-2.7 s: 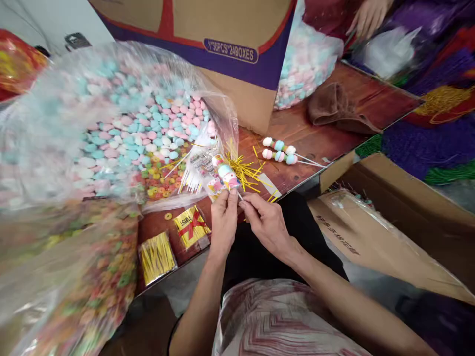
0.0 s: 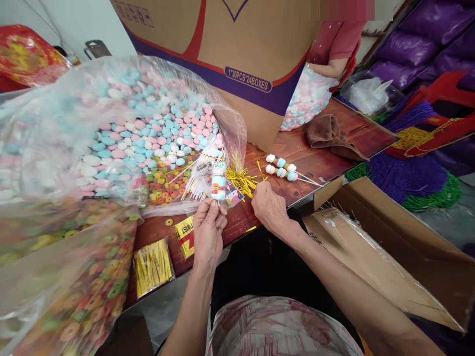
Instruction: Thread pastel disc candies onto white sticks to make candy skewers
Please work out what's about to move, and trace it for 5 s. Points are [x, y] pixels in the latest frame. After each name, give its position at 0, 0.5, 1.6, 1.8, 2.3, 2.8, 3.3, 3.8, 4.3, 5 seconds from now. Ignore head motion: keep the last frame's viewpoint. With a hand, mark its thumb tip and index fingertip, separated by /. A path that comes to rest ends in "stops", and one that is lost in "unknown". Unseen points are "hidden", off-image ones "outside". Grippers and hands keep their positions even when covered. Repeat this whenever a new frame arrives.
wrapped pastel candy skewer: [219, 185] [223, 184] [221, 178] [220, 178] [233, 178] [247, 183] [254, 182] [246, 178] [274, 191] [377, 196]
gold twist tie: hidden hidden hidden [253, 181] [232, 195] [248, 206] [250, 201] [246, 198] [276, 203] [365, 201]
left hand: [222, 199]/[219, 207] [225, 200]/[216, 201] [224, 194]/[216, 196] [224, 194]/[214, 196] [234, 194]/[227, 199] [248, 200]/[239, 210] [253, 201]/[247, 199] [253, 198]/[244, 201] [252, 191]/[263, 207] [233, 191]/[230, 182]
right hand: [260, 193]/[257, 194] [257, 192]/[253, 194] [254, 175]/[248, 175] [256, 174]/[249, 175] [238, 195]/[238, 200] [248, 202]/[256, 208] [250, 199]/[258, 204] [257, 201]/[247, 205] [281, 195]/[276, 203] [363, 199]/[351, 202]

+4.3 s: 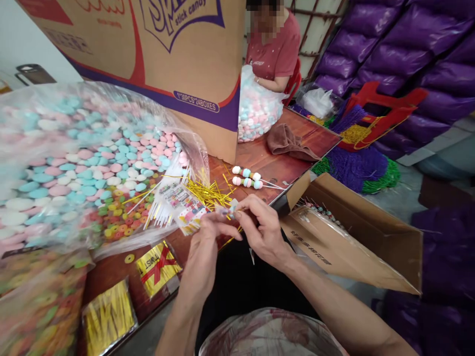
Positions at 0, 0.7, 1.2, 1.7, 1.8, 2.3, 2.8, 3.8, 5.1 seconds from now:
wrapped pastel candy skewer: [232, 211] [329, 195] hidden hidden hidden hidden hidden hidden hidden
pastel candy skewer: [248, 183] [248, 183] [248, 183] [248, 183] [248, 183] [248, 183] [248, 183] [242, 203] [230, 216]
clear printed candy wrapper: hidden [191, 209] [201, 216] [216, 217] [218, 216] [215, 213] [217, 209] [194, 209] [201, 216]
gold twist tie: [235, 222] [321, 201] hidden hidden hidden hidden hidden hidden hidden
left hand: [207, 215]/[225, 228] [202, 212]/[197, 204] [196, 210]/[196, 216] [208, 217]/[212, 217] [210, 215]/[208, 216] [210, 212]/[205, 216] [210, 206]/[204, 210] [187, 205]/[188, 213] [196, 210]/[193, 210]
right hand: [237, 213]/[234, 223] [319, 200]/[311, 204] [217, 219]/[219, 216] [219, 210]/[229, 222] [221, 209]/[231, 223] [232, 205]/[241, 224] [237, 201]/[247, 220] [268, 206]/[264, 210] [256, 218]/[251, 221]

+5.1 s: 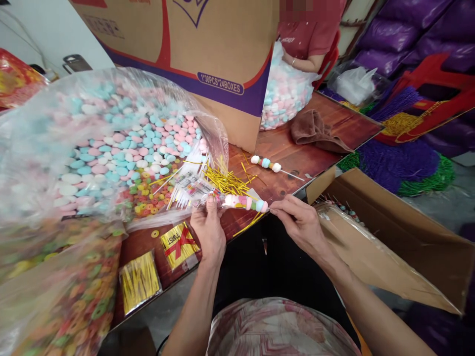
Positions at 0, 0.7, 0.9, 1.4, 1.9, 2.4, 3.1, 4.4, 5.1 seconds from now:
pastel candy skewer: [246, 203] [242, 203] [239, 202] [233, 202] [231, 198] [235, 196] [234, 196] [227, 199] [226, 196]
clear printed candy wrapper: [218, 201] [223, 198] [222, 196] [222, 195] [223, 192] [225, 190] [229, 192] [223, 197] [224, 195]
left hand: [214, 194]/[211, 194] [225, 193]/[225, 195] [224, 191]/[227, 194] [230, 192]/[235, 196] [235, 195]/[242, 198] [234, 195]/[231, 199] [237, 201]/[233, 209] [222, 189]/[227, 191] [241, 194]/[241, 201]
right hand: [274, 207]/[268, 210] [269, 211]/[258, 213] [264, 212]/[255, 215] [257, 213]/[247, 217] [252, 209]/[244, 216] [257, 209]/[251, 214] [255, 210]/[246, 212] [251, 216]/[238, 204] [248, 213]/[237, 206]

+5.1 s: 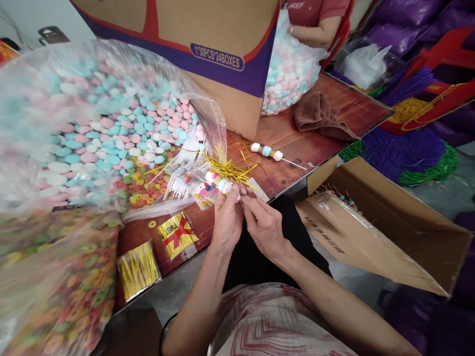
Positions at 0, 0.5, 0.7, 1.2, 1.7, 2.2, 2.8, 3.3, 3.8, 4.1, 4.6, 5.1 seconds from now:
pastel candy skewer: [224, 186] [224, 179] [224, 175] [229, 176] [233, 181] [221, 175] [205, 178] [197, 183] [204, 180] [203, 179] [228, 171] [239, 177]
clear printed candy wrapper: [222, 185] [224, 179] [224, 175] [229, 176] [233, 181] [221, 175] [205, 178] [197, 183] [204, 180] [203, 179] [228, 171] [239, 177]
gold twist tie: hidden hidden hidden hidden hidden hidden hidden hidden [242, 159] [239, 162] [222, 192] [239, 199]
left hand: [240, 183]/[239, 191] [246, 191]/[247, 187] [238, 192]/[239, 201] [239, 194]/[237, 209] [240, 208]/[239, 221] [241, 185]/[241, 189] [231, 199]/[237, 195] [203, 197]/[205, 200] [202, 194]/[206, 202] [205, 195]/[199, 198] [230, 194]/[225, 196] [237, 196]/[232, 202]
right hand: [247, 203]/[236, 196] [245, 194]/[247, 202] [244, 194]/[246, 201] [247, 210]/[246, 215] [245, 199]/[251, 209] [239, 208]/[240, 215] [231, 196]/[235, 216] [238, 186]/[239, 190] [246, 179]/[241, 180] [238, 180]/[237, 178] [233, 192]/[233, 196] [240, 196]/[244, 202]

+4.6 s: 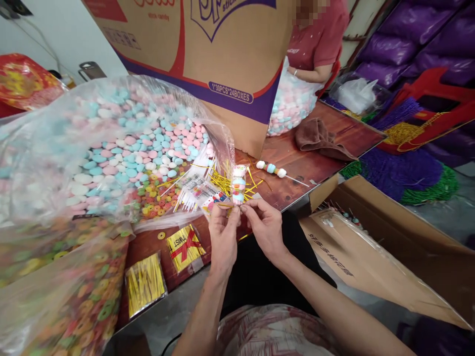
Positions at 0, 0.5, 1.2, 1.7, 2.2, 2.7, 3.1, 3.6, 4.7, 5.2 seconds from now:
pastel candy skewer: [238, 186] [249, 192] [255, 188] [252, 186] [283, 200] [296, 203] [308, 203] hidden hidden hidden
clear printed candy wrapper: [238, 186] [249, 192] [255, 188] [252, 186] [283, 200] [296, 203] [308, 203] hidden hidden hidden
clear printed candy wrapper: hidden hidden hidden hidden hidden hidden hidden [204, 195] [244, 205] [243, 203]
gold twist tie: [232, 206] [248, 213] [251, 209] [250, 206] [278, 212] [313, 220] [312, 224] hidden hidden hidden
left hand: [241, 208]/[235, 209] [247, 209]/[241, 215] [255, 210]/[252, 207] [255, 208]/[251, 204] [269, 195]/[280, 216] [318, 217]/[321, 231] [287, 217]/[292, 222] [206, 200]/[208, 201] [231, 203]/[248, 211] [248, 202]/[243, 207]
right hand: [243, 205]/[242, 210] [249, 209]/[253, 216] [256, 205]/[260, 212] [256, 211]/[248, 213] [292, 198]/[286, 206] [323, 228]/[317, 227] [318, 235]/[317, 246] [299, 211]/[297, 208] [248, 202]/[254, 210] [253, 202]/[254, 210]

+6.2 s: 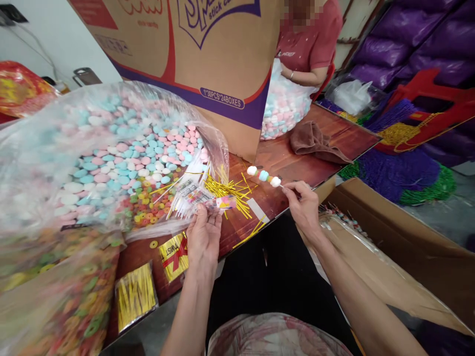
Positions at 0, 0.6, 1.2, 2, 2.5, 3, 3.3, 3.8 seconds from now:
pastel candy skewer: [263, 176] [253, 206] [252, 211] [243, 215] [240, 215] [235, 218] [235, 214] [234, 218]
clear printed candy wrapper: [212, 205] [208, 204] [214, 208] [218, 209] [221, 208] [224, 208] [226, 205] [222, 210]
left hand: [203, 202]/[205, 206] [201, 198]/[201, 205] [207, 200]/[208, 208] [212, 202]/[211, 205] [214, 202]/[215, 205] [228, 204]/[229, 209] [240, 206]/[241, 209] [220, 195]/[225, 200]
right hand: [286, 188]/[282, 191] [283, 214]/[278, 217] [283, 218]/[278, 220] [273, 224]/[267, 227] [269, 228]/[259, 232] [254, 238]/[251, 244] [250, 234]/[247, 239] [256, 233]/[249, 238]

